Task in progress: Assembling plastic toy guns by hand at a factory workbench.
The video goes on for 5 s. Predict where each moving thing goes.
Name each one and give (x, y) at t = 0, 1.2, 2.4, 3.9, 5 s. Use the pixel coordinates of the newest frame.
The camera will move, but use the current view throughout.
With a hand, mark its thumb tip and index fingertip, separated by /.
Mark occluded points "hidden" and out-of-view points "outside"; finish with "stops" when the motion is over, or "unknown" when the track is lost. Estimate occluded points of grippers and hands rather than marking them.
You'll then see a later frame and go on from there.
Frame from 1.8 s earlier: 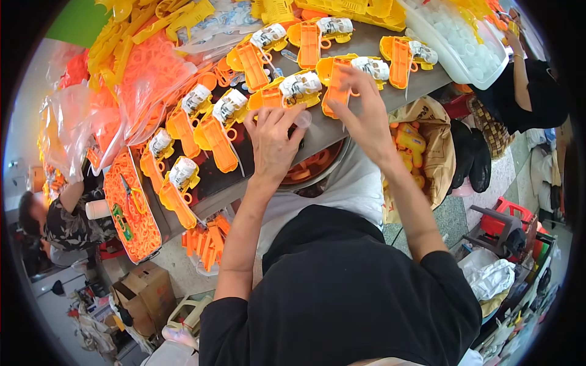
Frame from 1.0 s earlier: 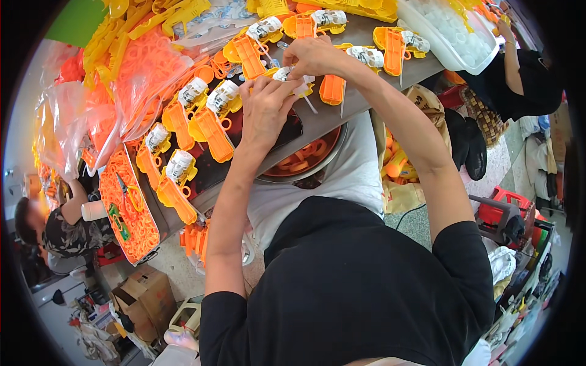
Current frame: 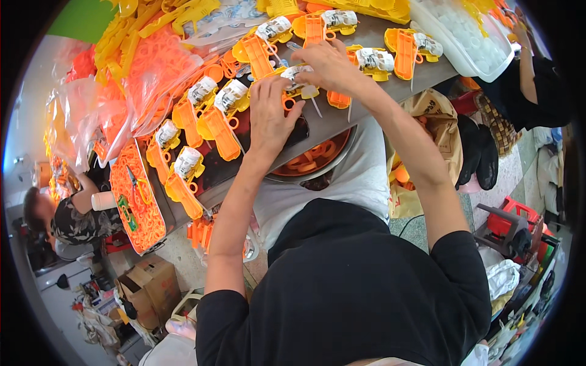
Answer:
translucent round cap: hidden hidden (263, 111) (227, 141) (230, 136)
thin clear tube: hidden hidden (228, 166) hidden (243, 136)
left hand: (297, 103)/(285, 81) (281, 119)/(283, 96) (230, 161)/(232, 157) (253, 140)/(239, 125) (245, 135)/(239, 120)
right hand: (297, 82)/(299, 70) (471, 61)/(472, 57) (281, 100)/(264, 97) (249, 136)/(250, 125) (231, 105)/(230, 92)

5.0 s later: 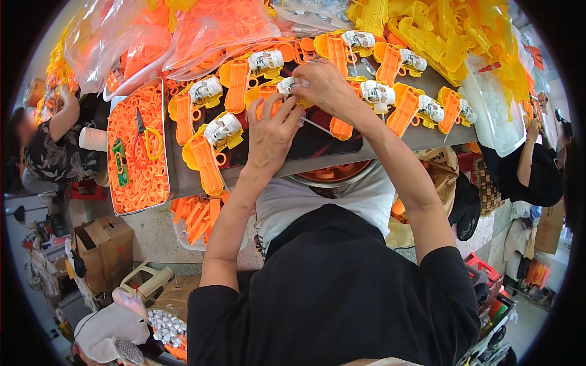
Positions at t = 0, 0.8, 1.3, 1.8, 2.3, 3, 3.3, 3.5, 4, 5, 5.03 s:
translucent round cap: (299, 120) (303, 104) (310, 106) (315, 102) stops
translucent round cap: hidden hidden hidden hidden hidden hidden (472, 64) (323, 113) (250, 120) (243, 147) (241, 148)
yellow and orange toy gun: (273, 93) (271, 92) (275, 89) (272, 92) (289, 95) stops
left hand: (298, 124)/(300, 107) (296, 112)/(296, 99) (298, 110)/(307, 104) (286, 113)/(286, 99) (276, 123)/(282, 103) (261, 145)/(263, 123) (221, 194)/(227, 179) (224, 191)/(226, 180) (235, 134)/(231, 130) (247, 158)/(237, 142) (248, 159)/(237, 142)
right hand: (294, 89)/(297, 76) (294, 90)/(295, 79) (293, 85)/(293, 77) (287, 90)/(290, 80) (298, 93)/(300, 79) (495, 124)/(494, 117) (475, 87)/(470, 75) (335, 105)/(320, 104) (258, 111)/(244, 110) (246, 153)/(248, 140) (246, 153)/(247, 141)

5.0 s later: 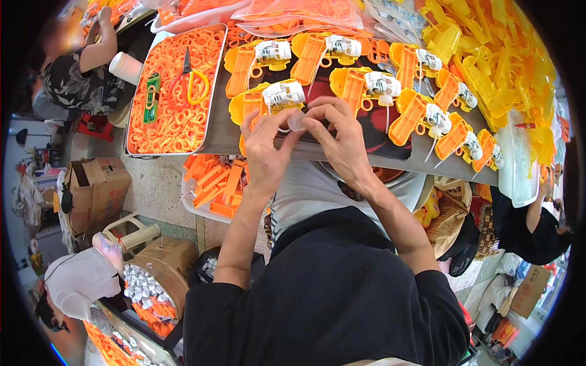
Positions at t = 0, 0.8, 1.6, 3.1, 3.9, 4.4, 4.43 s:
translucent round cap: (297, 121) (281, 134) (286, 104) (286, 109) stops
thin clear tube: hidden (293, 151) (299, 120) (290, 130) stops
left hand: (300, 134)/(297, 113) (277, 141)/(281, 119) (282, 116)/(287, 101) (280, 120)/(291, 108) (267, 122)/(273, 108) (272, 129)/(272, 98) (272, 131)/(272, 100)
right hand: (303, 128)/(308, 116) (277, 95)/(286, 76) (278, 96)/(274, 82) (277, 101)/(277, 83) (274, 100)/(278, 83) (340, 56)/(335, 39) (343, 54)/(338, 35)

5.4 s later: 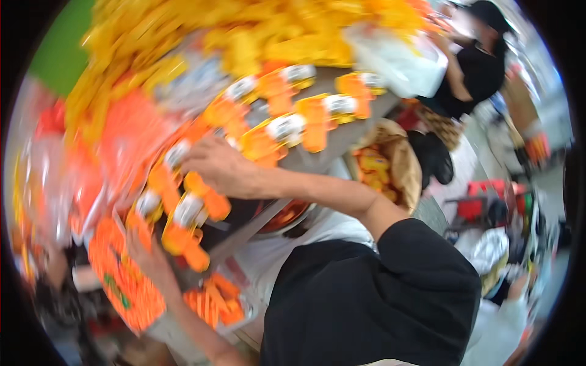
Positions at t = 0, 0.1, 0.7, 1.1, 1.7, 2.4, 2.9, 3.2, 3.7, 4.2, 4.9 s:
translucent round cap: hidden hidden hidden hidden (155, 186) (150, 192) (150, 195) (128, 205) (139, 215) (149, 228) (156, 207)
thin clear tube: hidden hidden hidden (127, 200) (124, 218) (121, 226) hidden hidden hidden (138, 256) (149, 230)
left hand: (157, 233)/(141, 222) (154, 234)/(140, 224) (152, 232)/(142, 226) (142, 218)/(138, 215) (150, 197)/(146, 190) (155, 196)/(151, 195) (160, 196)/(155, 194) (144, 197)/(132, 193) (153, 212)/(141, 204) (161, 224)/(151, 216) (162, 209)/(163, 198)
right hand: (212, 167)/(195, 162) (265, 131)/(251, 122) (396, 47)/(394, 40) (408, 45)/(406, 33) (162, 169)/(154, 173) (162, 176)/(155, 172) (157, 187)/(153, 176) (138, 194)/(142, 187) (150, 203)/(153, 195) (159, 193)/(149, 181) (160, 190)/(149, 184)

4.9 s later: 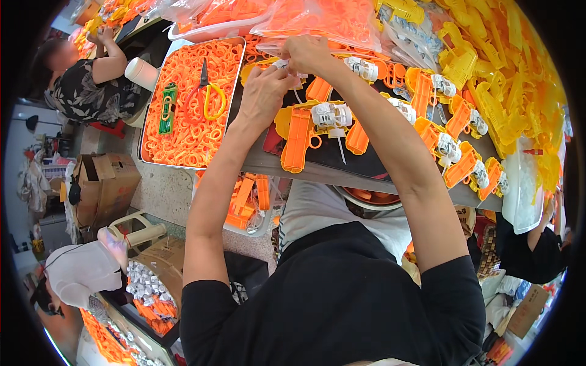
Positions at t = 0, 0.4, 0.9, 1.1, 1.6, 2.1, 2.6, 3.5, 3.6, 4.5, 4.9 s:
translucent round cap: hidden hidden hidden hidden hidden hidden hidden (382, 74) (383, 76) (359, 54) (340, 69)
thin clear tube: hidden hidden hidden hidden (336, 103) hidden hidden (375, 66) (377, 69) hidden hidden
left hand: (285, 88)/(296, 81) (274, 86)/(278, 76) (272, 94)/(281, 83) (281, 98)/(285, 79) (298, 123)/(311, 102) (311, 96)/(317, 92) (335, 74)/(336, 68) (370, 72)/(368, 65) (374, 74)/(374, 68) (367, 63)/(360, 46) (338, 75)/(336, 61)
right hand: (292, 72)/(285, 59) (288, 68)/(285, 57) (287, 69)/(291, 54) (321, 60)/(324, 49) (370, 119)/(366, 93) (515, 164)/(516, 161) (529, 168)/(531, 171) (395, 68)/(379, 70) (396, 66)/(379, 72) (363, 53)/(367, 51) (364, 84)/(366, 83)

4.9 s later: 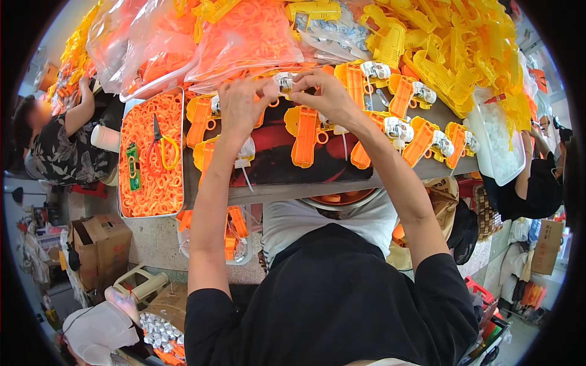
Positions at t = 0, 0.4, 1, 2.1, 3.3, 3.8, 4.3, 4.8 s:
translucent round cap: (271, 90) (271, 103) (294, 93) (294, 96) (292, 96) (292, 95) (292, 95) hidden
thin clear tube: hidden (278, 118) (293, 107) stops
left hand: (271, 96)/(266, 84) (271, 108)/(272, 96) (291, 97)/(294, 90) (290, 99)/(291, 96) (277, 101)/(282, 93) (274, 99)/(277, 91) (300, 146)/(309, 123) (345, 111)/(355, 97)
right hand: (293, 98)/(296, 95) (285, 80)/(291, 68) (292, 84)/(287, 75) (290, 83)/(287, 76) (285, 87)/(284, 76) (284, 87)/(283, 76) (288, 78)/(290, 64) (376, 133)/(382, 111)

